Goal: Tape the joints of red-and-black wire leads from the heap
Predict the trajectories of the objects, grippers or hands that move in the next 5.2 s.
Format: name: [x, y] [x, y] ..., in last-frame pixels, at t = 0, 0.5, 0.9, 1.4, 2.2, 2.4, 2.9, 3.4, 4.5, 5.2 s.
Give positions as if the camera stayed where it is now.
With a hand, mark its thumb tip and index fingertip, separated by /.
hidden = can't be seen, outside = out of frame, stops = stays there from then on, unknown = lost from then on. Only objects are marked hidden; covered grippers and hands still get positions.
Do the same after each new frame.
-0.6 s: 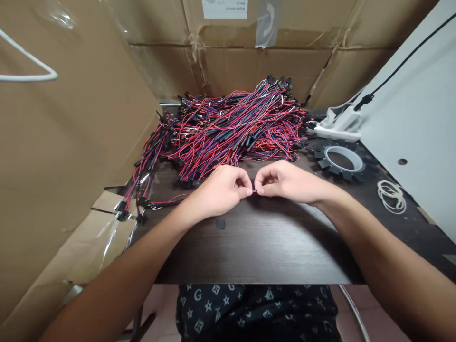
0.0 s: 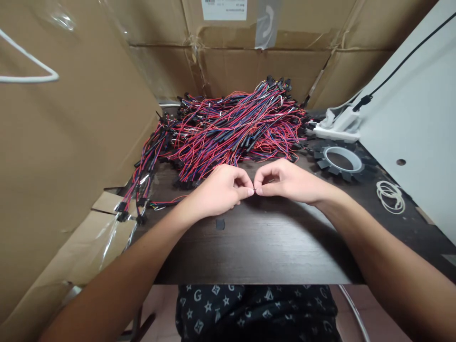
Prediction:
red, blue and black wire lead with plug: [254, 191] [257, 188] [256, 194] [262, 192] [264, 192] [261, 192] [260, 190] [260, 190] [263, 189] [264, 192]
right hand: [259, 195]/[258, 196] [271, 189]/[275, 190] [260, 195]/[260, 199] [273, 192]/[279, 195] [279, 189]/[281, 194] [272, 193]/[275, 199] [269, 190]/[269, 196] [266, 192]/[264, 200] [277, 191]/[275, 194] [273, 193]/[271, 197]

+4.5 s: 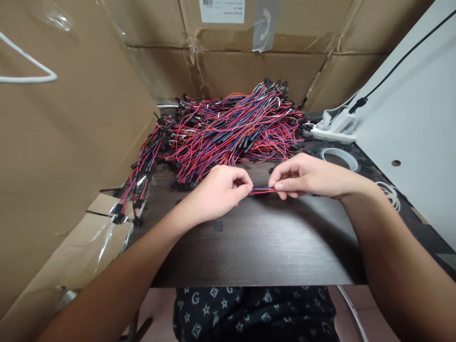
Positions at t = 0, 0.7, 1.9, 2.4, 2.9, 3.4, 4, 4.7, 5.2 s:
red, blue and black wire lead with plug: [261, 190] [261, 193] [262, 199] [270, 195] [269, 198] [268, 190] [269, 184] [267, 170] [259, 161]
left hand: [250, 188]/[251, 195] [251, 190]/[255, 196] [245, 205]/[247, 211] [239, 207]/[240, 213] [236, 212]/[235, 216] [240, 205]/[244, 208] [236, 206]/[250, 196] [237, 175]/[245, 178] [241, 159]/[237, 159]
right hand: [274, 192]/[273, 195] [271, 194]/[268, 199] [275, 194]/[275, 199] [298, 181]/[302, 187] [305, 177]/[308, 181] [300, 168]/[305, 173] [306, 159]/[310, 162] [311, 159]/[312, 165] [309, 161]/[310, 168]

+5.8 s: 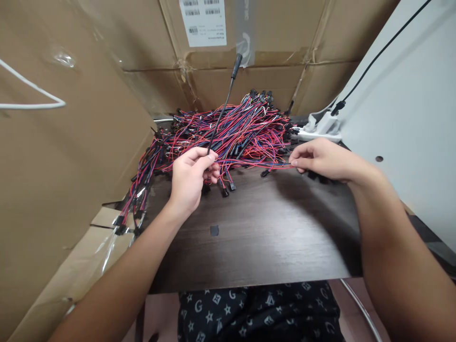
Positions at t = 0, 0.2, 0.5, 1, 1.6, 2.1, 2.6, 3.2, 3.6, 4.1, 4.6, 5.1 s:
red, blue and black wire lead with plug: [246, 164] [246, 164] [245, 168] [247, 171] [247, 171] [242, 178] [235, 181] [233, 191] [241, 187] [244, 189] [249, 187] [244, 192]
left hand: [217, 157]/[215, 158] [217, 162]/[208, 159] [217, 165]/[213, 153] [229, 169]/[222, 162] [228, 162]/[220, 164] [207, 144]/[219, 171] [208, 165]/[197, 184] [211, 164]/[206, 172] [217, 187]/[215, 192] [225, 180]/[226, 185] [244, 190]/[243, 186] [243, 191]/[242, 196]
right hand: [291, 164]/[295, 171] [290, 163]/[293, 169] [290, 162]/[292, 168] [290, 164]/[291, 169] [287, 165]/[289, 171] [284, 166]/[289, 173] [278, 174]/[282, 180] [274, 182]/[274, 188] [279, 180]/[279, 187] [276, 180]/[275, 187] [260, 182]/[260, 188] [248, 188]/[247, 195]

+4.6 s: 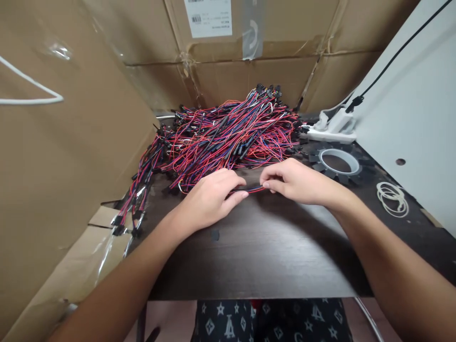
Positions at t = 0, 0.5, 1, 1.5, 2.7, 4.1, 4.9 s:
red, blue and black wire lead with plug: [253, 190] [248, 194] [248, 195] [249, 200] [249, 205] [244, 214] [246, 205]
left hand: [248, 193]/[247, 189] [247, 194]/[246, 199] [242, 194]/[242, 202] [241, 198]/[242, 206] [240, 206]/[239, 214] [233, 220]/[245, 221] [217, 220]/[238, 218]
right hand: [266, 184]/[265, 191] [253, 191]/[251, 199] [265, 198]/[252, 201] [260, 200]/[261, 206] [266, 201]/[266, 205] [250, 215]/[258, 221] [265, 196]/[270, 202]

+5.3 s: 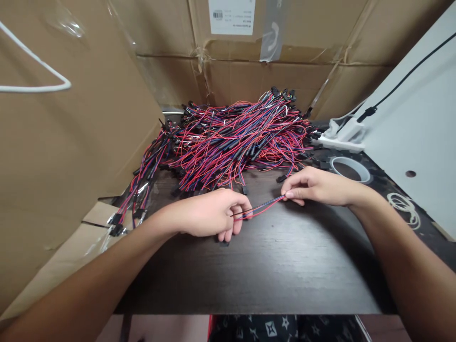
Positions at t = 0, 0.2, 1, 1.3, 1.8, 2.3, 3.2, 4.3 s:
red, blue and black wire lead with plug: [262, 207] [263, 206] [260, 208] [260, 210] [260, 211] [261, 213] [260, 218] [263, 218]
left hand: [228, 227]/[251, 225] [246, 214]/[253, 219] [255, 209]/[253, 217] [255, 209]/[253, 218] [256, 214]/[256, 220] [255, 215]/[256, 223] [243, 223]/[258, 227] [259, 214]/[261, 225]
right hand: [284, 198]/[288, 204] [282, 198]/[286, 204] [268, 207]/[268, 214] [266, 209]/[266, 216] [269, 209]/[267, 216] [268, 212]/[265, 219] [270, 218]/[275, 226] [269, 219]/[271, 228]

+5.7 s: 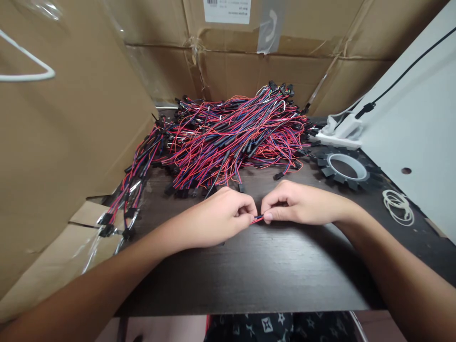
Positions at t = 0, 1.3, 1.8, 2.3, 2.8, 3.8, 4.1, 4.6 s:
red, blue and black wire lead with plug: [258, 219] [259, 211] [260, 207] [265, 198] [266, 199] [266, 196] [265, 198] [260, 200]
left hand: [252, 218]/[255, 227] [227, 227]/[227, 232] [234, 220]/[230, 222] [244, 208]/[249, 214] [252, 206]/[245, 214] [255, 198]/[253, 207] [251, 202]/[253, 207] [240, 202]/[251, 209]
right hand: [266, 219]/[268, 228] [285, 195]/[288, 203] [284, 197]/[287, 205] [286, 192]/[289, 201] [286, 193]/[287, 201] [284, 193]/[281, 199] [282, 196]/[280, 202] [276, 199]/[272, 205]

